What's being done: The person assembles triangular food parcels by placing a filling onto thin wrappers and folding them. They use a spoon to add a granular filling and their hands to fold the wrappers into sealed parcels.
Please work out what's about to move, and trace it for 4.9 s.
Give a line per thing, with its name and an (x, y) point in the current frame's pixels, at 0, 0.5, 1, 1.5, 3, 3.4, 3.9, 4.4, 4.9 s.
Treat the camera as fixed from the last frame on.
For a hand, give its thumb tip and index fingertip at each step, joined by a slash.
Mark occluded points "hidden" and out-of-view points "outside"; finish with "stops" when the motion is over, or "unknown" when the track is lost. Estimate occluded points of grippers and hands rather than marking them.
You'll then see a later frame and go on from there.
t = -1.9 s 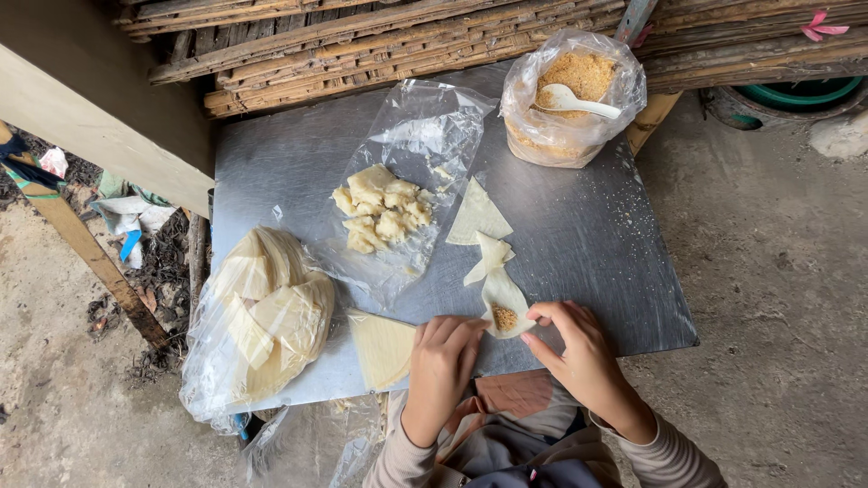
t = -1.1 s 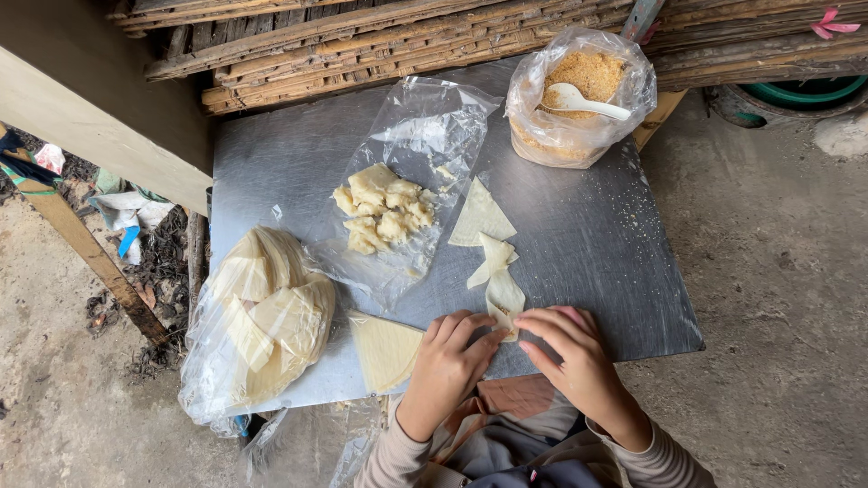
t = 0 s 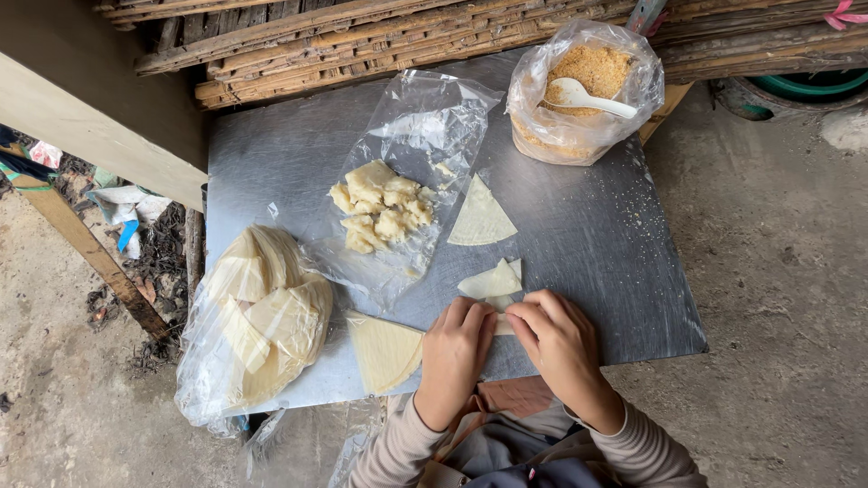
thin triangular pastry wrapper: (500, 320) (501, 312) (500, 309) (497, 304) (490, 288) (491, 282) (490, 280) (480, 271) (422, 346)
left hand: (493, 317)/(489, 310) (493, 333)/(499, 320) (493, 328)/(495, 314) (486, 326)/(490, 305) (480, 311)/(484, 286) (483, 304)/(484, 276) (482, 298)/(480, 272) (485, 286)/(480, 268) (417, 365)/(414, 343)
right hand: (510, 318)/(513, 308) (513, 331)/(513, 317) (516, 320)/(509, 303) (512, 319)/(503, 301) (510, 307)/(499, 280) (508, 299)/(498, 276) (501, 291)/(494, 270) (557, 298)/(564, 282) (557, 309)/(559, 294)

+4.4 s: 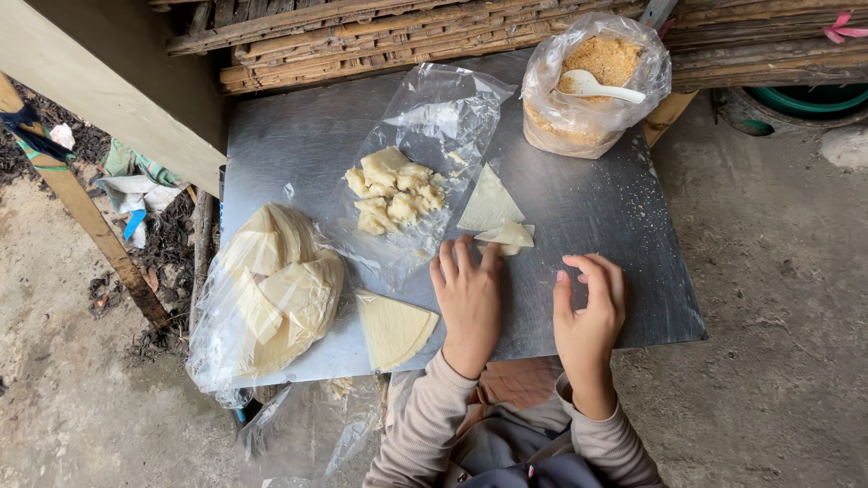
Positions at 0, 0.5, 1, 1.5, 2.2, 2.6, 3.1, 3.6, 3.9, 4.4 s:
white plastic spoon: (599, 89) (599, 89) (599, 89) (599, 89) (599, 89) (599, 89) (599, 89) (599, 89) (602, 85) (620, 50)
thin triangular pastry wrapper: (488, 251) (430, 317) (324, 422) hidden hidden hidden hidden hidden hidden hidden
thin triangular pastry wrapper: (509, 236) (509, 236) (509, 236) (507, 293) (505, 286) (508, 274) (500, 227) (498, 284) (499, 293) (502, 294)
left hand: (493, 264)/(488, 247) (425, 335)/(423, 313) (321, 425)/(286, 432) (448, 370)/(438, 349) (503, 297)/(493, 260) (498, 291)/(508, 249) (477, 249)/(479, 232) (471, 309)/(475, 299) (469, 320)/(474, 303) (481, 326)/(480, 313)
right hand: (562, 275)/(570, 259) (561, 287)/(564, 272) (526, 284)/(534, 255) (530, 277)/(528, 269) (522, 280)/(511, 264) (539, 282)/(523, 255) (524, 244)/(524, 233) (581, 223)/(583, 198) (623, 87)/(630, 70) (635, 28)/(651, 36)

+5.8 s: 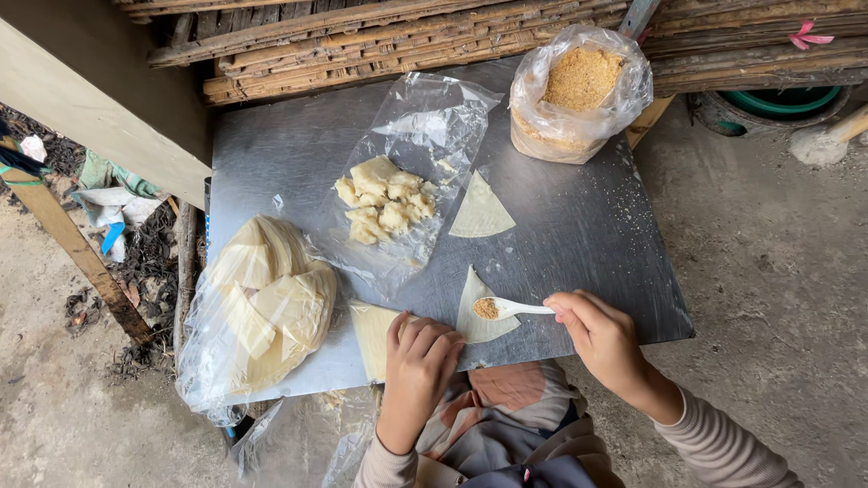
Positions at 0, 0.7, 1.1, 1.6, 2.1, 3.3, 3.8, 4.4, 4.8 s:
white plastic spoon: (514, 308) (511, 314) (512, 312) (626, 149) (591, 96) stops
thin triangular pastry wrapper: (483, 312) (480, 314) (481, 314) (489, 315) (491, 312) (479, 303) (476, 296) (476, 291) (486, 302)
left hand: (459, 345)/(456, 339) (458, 347)/(457, 340) (460, 347)/(460, 338) (480, 343)/(492, 321) (480, 347)/(493, 324) (477, 342)/(479, 324) (467, 305)/(466, 295) (477, 318)/(475, 303) (482, 329)/(486, 315)
right hand: (561, 309)/(554, 299) (549, 322)/(545, 310) (551, 321)/(548, 310) (695, 154)/(679, 159) (647, 103)/(668, 81) (497, 351)/(493, 328) (484, 303)/(488, 295) (490, 321)/(489, 303) (497, 317)/(501, 311)

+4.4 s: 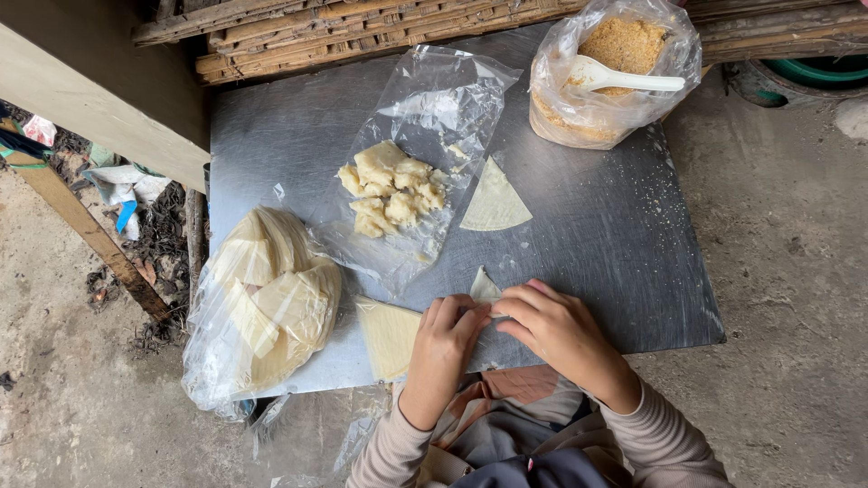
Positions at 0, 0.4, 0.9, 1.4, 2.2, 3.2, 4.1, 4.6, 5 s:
thin triangular pastry wrapper: (486, 294) (497, 306) (494, 300) (492, 295) (485, 290) (481, 287) (490, 272) (386, 389) (336, 445)
left hand: (486, 323)/(485, 307) (492, 335)/(496, 320) (495, 326)/(491, 305) (488, 319)/(486, 302) (480, 314)/(483, 289) (481, 311)/(478, 283) (482, 288)/(478, 260) (339, 451)/(328, 433) (329, 450)/(315, 435)
right hand: (500, 327)/(500, 308) (508, 323)/(512, 315) (503, 322)/(504, 312) (501, 318)/(500, 306) (500, 309)/(495, 288) (497, 299)/(489, 271) (608, 296)/(606, 268) (618, 307)/(610, 300) (668, 317)/(659, 314)

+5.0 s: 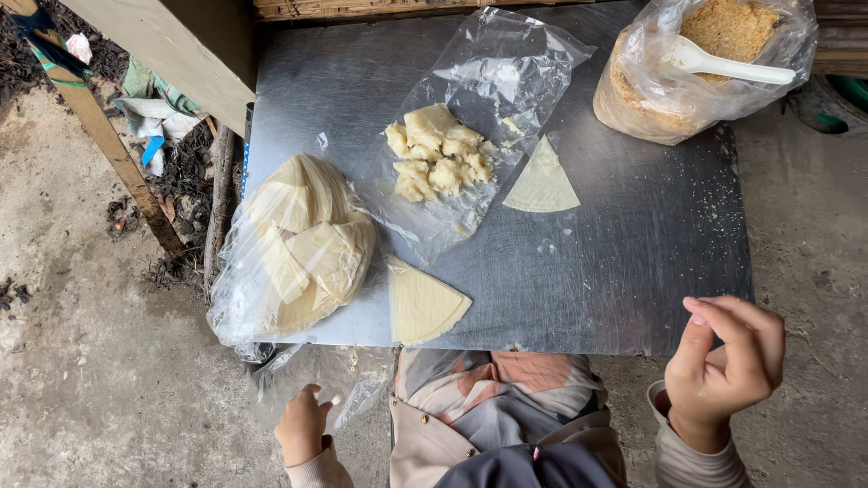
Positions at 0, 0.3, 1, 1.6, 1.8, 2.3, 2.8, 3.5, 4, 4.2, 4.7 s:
white plastic spoon: (723, 65) (723, 65) (739, 67) (716, 63) (755, 42) (779, 113) (605, 283) (592, 287) (729, 178) (813, 40) (729, 51)
thin triangular pastry wrapper: (542, 183) (542, 183) (553, 184) (554, 175) (557, 169) (579, 282) (573, 288) (570, 283) (570, 286) (574, 290) (576, 282)
left hand: (328, 404)/(315, 388) (424, 416)/(426, 395) (534, 201)/(542, 186) (541, 199)/(559, 187) (546, 192)/(545, 182) (562, 344)/(570, 314) (522, 317)/(533, 302) (523, 314)/(536, 297) (547, 316)/(563, 291) (554, 320)/(566, 298) (554, 317)/(564, 293)
right hand: (702, 308)/(693, 304) (779, 195)/(804, 167) (798, 48)/(791, 42) (794, 45)/(765, 40) (844, 29)/(812, 29) outside/(841, 119) (662, 295)/(650, 283) (652, 307)/(643, 294) (818, 191)/(795, 190) outside (727, 196)/(755, 174)

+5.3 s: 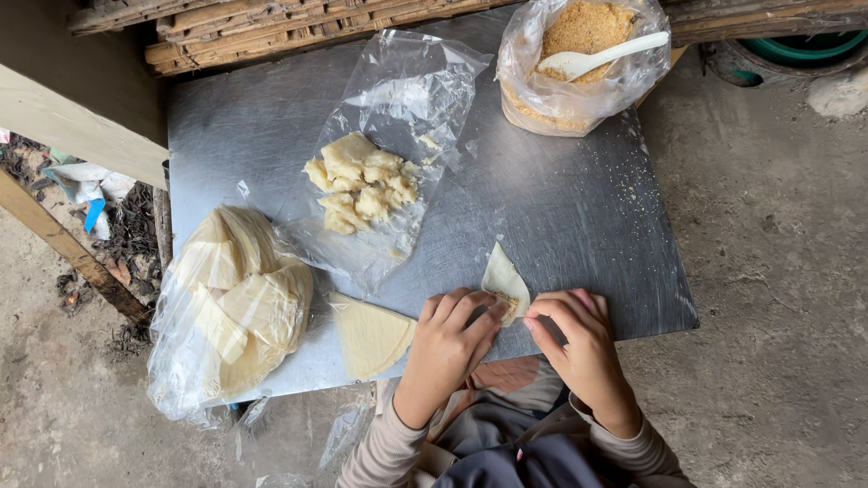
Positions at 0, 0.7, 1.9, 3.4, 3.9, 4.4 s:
thin triangular pastry wrapper: (506, 286) (507, 283) (506, 270) (496, 255) (500, 278) (494, 269)
left hand: (496, 329)/(502, 305) (504, 330)/(498, 310) (491, 305)/(502, 280) (485, 284)/(489, 263) (488, 293)/(494, 273) (492, 283)/(492, 265)
right hand: (527, 322)/(534, 313) (516, 332)/(514, 306) (516, 293)/(515, 283) (512, 275)/(501, 255) (509, 284)/(502, 267) (512, 279)/(503, 258)

